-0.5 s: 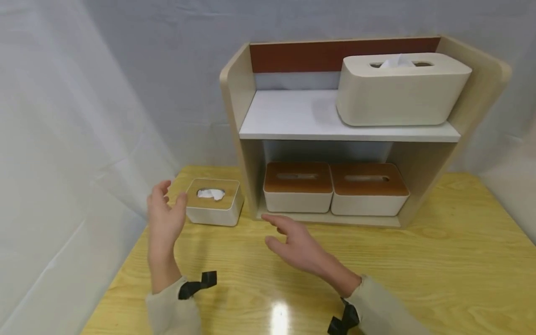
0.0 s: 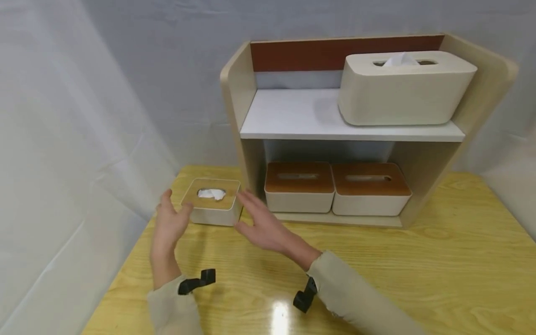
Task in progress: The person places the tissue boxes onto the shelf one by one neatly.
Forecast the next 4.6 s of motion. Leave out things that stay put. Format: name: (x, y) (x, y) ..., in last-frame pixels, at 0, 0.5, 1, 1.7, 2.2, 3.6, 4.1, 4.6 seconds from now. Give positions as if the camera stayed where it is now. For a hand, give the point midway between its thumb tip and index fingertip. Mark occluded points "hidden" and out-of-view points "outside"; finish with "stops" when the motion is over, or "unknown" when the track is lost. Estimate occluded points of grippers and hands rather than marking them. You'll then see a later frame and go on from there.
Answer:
small white tissue box with light bamboo lid: (213, 201) (213, 201) (212, 200) (211, 201) (207, 200) (211, 200) (230, 200) (258, 201)
left hand: (175, 193) (179, 194) (184, 198) (188, 199) (182, 197) (179, 194) (197, 196) (220, 201)
right hand: (230, 206) (221, 197) (225, 200) (227, 205) (223, 205) (230, 210) (250, 206) (275, 204)

